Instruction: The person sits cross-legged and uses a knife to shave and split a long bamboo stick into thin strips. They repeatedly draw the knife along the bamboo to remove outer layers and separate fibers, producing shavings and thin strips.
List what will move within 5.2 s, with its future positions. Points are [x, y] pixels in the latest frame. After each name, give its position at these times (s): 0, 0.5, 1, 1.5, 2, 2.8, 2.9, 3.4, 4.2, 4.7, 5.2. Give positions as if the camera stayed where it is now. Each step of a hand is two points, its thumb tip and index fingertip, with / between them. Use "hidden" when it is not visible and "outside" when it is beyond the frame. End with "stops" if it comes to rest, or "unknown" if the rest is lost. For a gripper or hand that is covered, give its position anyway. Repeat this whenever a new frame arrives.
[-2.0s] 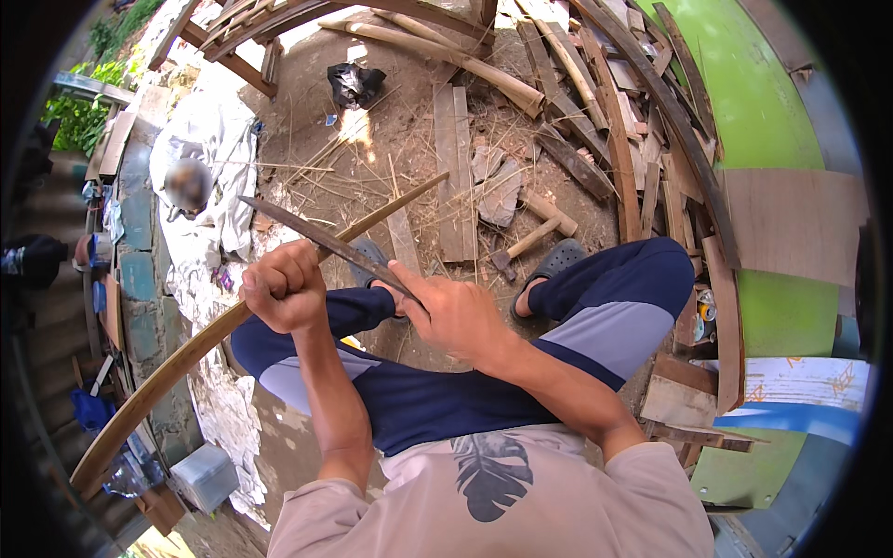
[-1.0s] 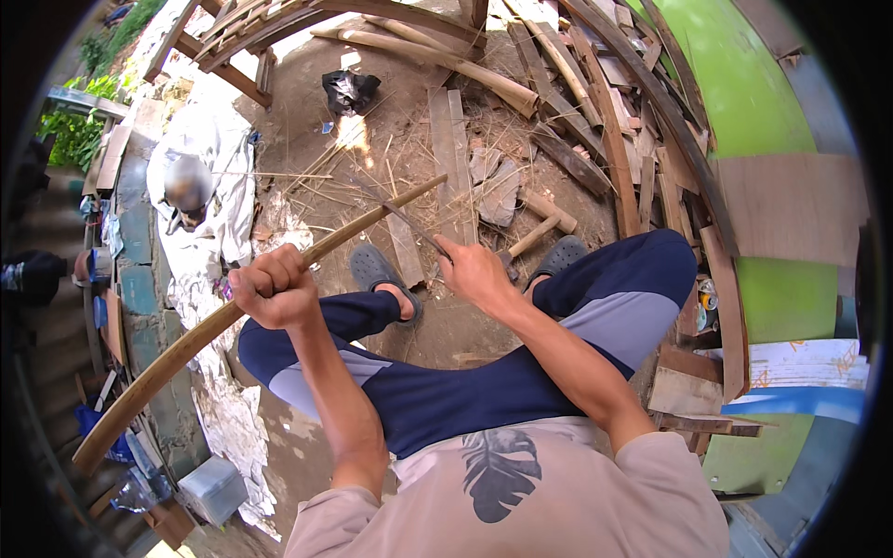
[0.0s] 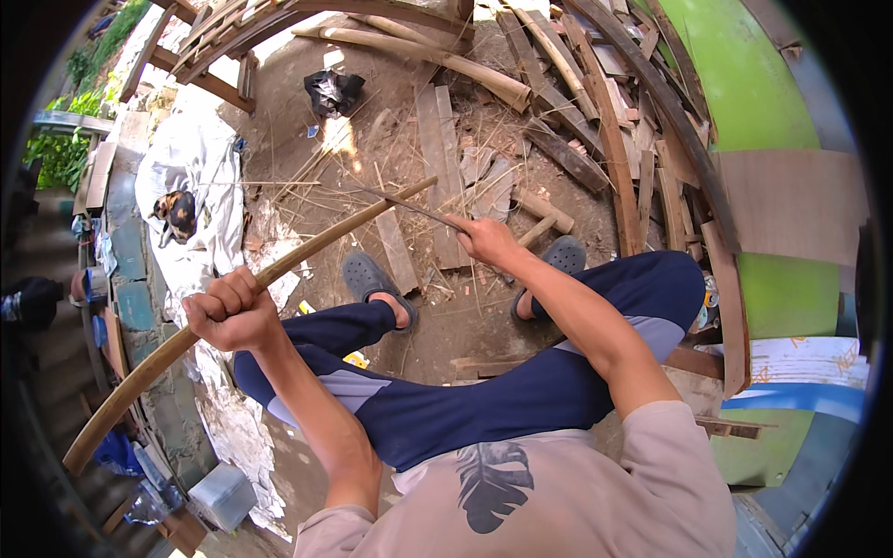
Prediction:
long bamboo strip: [268, 275] [269, 257] [262, 263] [232, 315] [232, 377] [316, 334] [318, 333] [300, 324] [286, 313] [242, 268] [226, 267]
long knife: [412, 206] [467, 191] [459, 187] [428, 215] [441, 206] [361, 265] [374, 259] [351, 271] [387, 219] [448, 190] [460, 168]
left hand: [182, 300]/[219, 319] [174, 284]/[212, 306] [170, 290]/[213, 304] [185, 382]/[196, 311] [215, 419]/[254, 352] [263, 446]/[296, 385] [262, 445]/[294, 384] [242, 426]/[267, 373] [221, 416]/[246, 361] [155, 354]/[186, 309] [153, 341]/[180, 300]
right hand: [465, 233]/[464, 226] [490, 219]/[489, 219] [478, 221]/[489, 227] [457, 249]/[460, 232] [463, 238]/[461, 211] [429, 306]/[417, 274] [430, 302]/[419, 271] [417, 308]/[403, 279] [436, 251]/[425, 230] [462, 202]/[459, 195] [476, 179]/[479, 182]

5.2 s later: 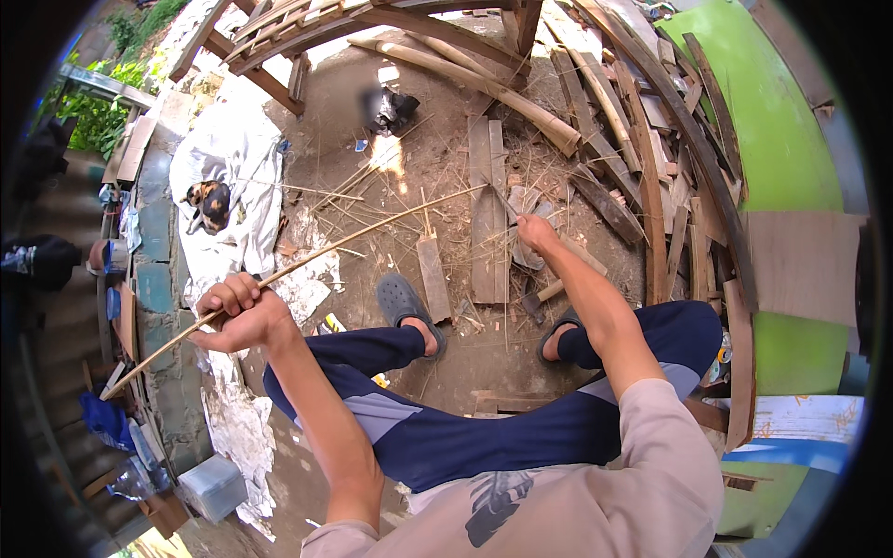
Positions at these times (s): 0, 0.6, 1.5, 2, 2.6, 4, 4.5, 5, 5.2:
long bamboo strip: [272, 278] [255, 286] [342, 281] [370, 228] [378, 242] [273, 311] stops
long knife: [505, 205] [562, 153] [498, 220] [512, 197] [534, 183] [517, 214] [435, 261] [423, 264] [435, 260]
left hand: [184, 339]/[219, 303] [197, 323]/[218, 282] [229, 299]/[269, 275] [342, 225]/[368, 219] [302, 230]/[313, 228] [273, 287]/[317, 296] [292, 279]/[321, 306] [287, 283]/[315, 306] [285, 284]/[313, 305]
right hand: [520, 218]/[521, 221] [581, 213]/[596, 221] [537, 303]/[549, 284] [540, 284]/[555, 265] [565, 265]/[570, 250] [529, 255]/[544, 272] [467, 313]/[479, 312] [462, 308]/[476, 306] [472, 304]/[486, 303]

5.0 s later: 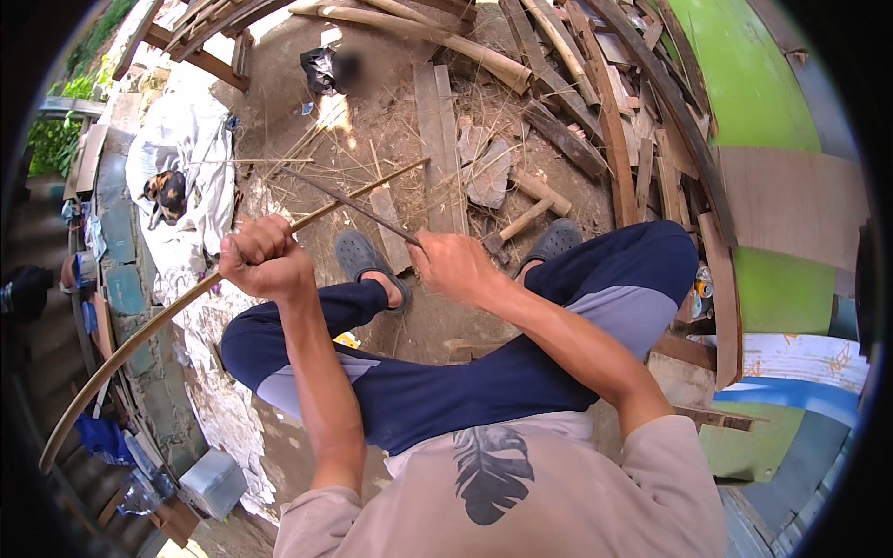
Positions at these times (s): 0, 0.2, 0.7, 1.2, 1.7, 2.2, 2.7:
long bamboo strip: [216, 278] [216, 280] [214, 282] [213, 280] [212, 272] [198, 247] [189, 249]
long knife: [366, 211] [378, 205] [343, 227] [370, 211] [385, 194] [447, 176] [449, 178]
left hand: [220, 244]/[253, 265] [220, 246]/[252, 265] [219, 247]/[248, 267] [218, 244]/[249, 264] [217, 236]/[247, 261] [197, 217]/[226, 241] [188, 219]/[217, 243]
right hand: [411, 250]/[427, 248] [422, 246]/[438, 243] [401, 268]/[419, 264] [426, 249]/[440, 248] [427, 231]/[442, 233] [456, 201]/[463, 206] [459, 202]/[467, 208]

